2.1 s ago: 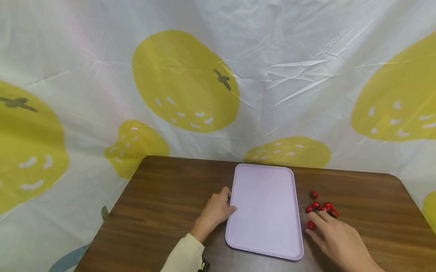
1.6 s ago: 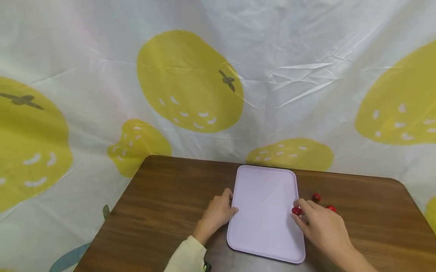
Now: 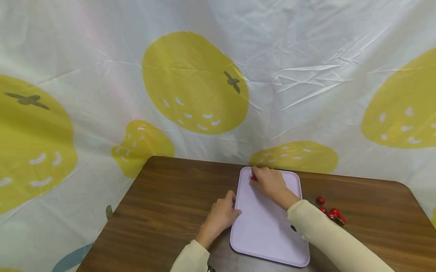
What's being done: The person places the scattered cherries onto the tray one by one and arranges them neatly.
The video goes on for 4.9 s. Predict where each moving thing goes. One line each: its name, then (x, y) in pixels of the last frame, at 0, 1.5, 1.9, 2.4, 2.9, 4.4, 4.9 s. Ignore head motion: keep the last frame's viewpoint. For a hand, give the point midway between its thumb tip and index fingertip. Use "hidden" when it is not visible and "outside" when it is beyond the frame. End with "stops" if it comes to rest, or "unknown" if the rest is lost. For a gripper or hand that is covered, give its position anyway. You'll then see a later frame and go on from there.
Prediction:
dark red cherry: hidden hidden hidden (327, 228) (328, 227) (288, 185) (269, 180)
right hand: (254, 177) (275, 169) (306, 182) (321, 214) (321, 223) (287, 184) (268, 179)

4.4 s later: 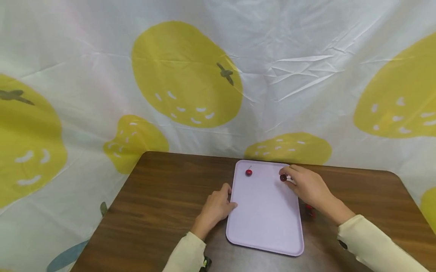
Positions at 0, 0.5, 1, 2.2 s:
dark red cherry: (283, 178) (264, 173) (257, 174) (255, 173)
right hand: (282, 176) (263, 172) (257, 172) (267, 168)

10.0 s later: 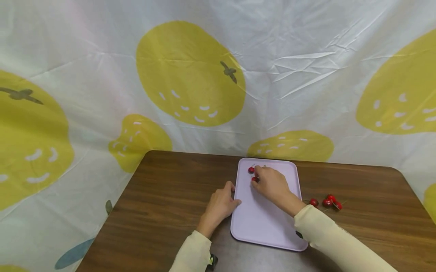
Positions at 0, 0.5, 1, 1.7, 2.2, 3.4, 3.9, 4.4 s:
right hand: (256, 177) (252, 180) (250, 179) (251, 181) (251, 182) (299, 186) (309, 197) (310, 198)

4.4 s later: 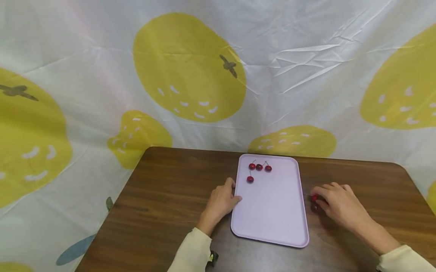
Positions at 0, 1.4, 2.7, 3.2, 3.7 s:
red cherry: (314, 198) (278, 181) (260, 181) stops
right hand: (311, 195) (276, 179) (260, 178) stops

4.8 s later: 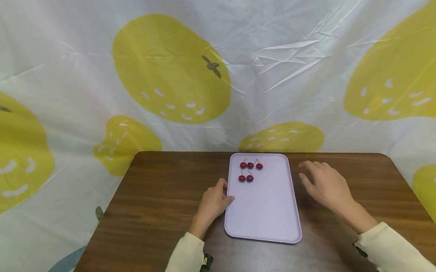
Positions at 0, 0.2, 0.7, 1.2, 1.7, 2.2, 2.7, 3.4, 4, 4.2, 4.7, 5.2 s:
red cherry: (323, 188) (323, 188) (323, 188) (323, 187) (323, 176) (291, 171) (268, 174) (266, 174) (265, 175) (264, 176) (264, 177) (260, 176)
right hand: (298, 169) (311, 174) (316, 183) (318, 185) (317, 175) (288, 169) (267, 172) (265, 174) (263, 174) (262, 173) (263, 174) (259, 175)

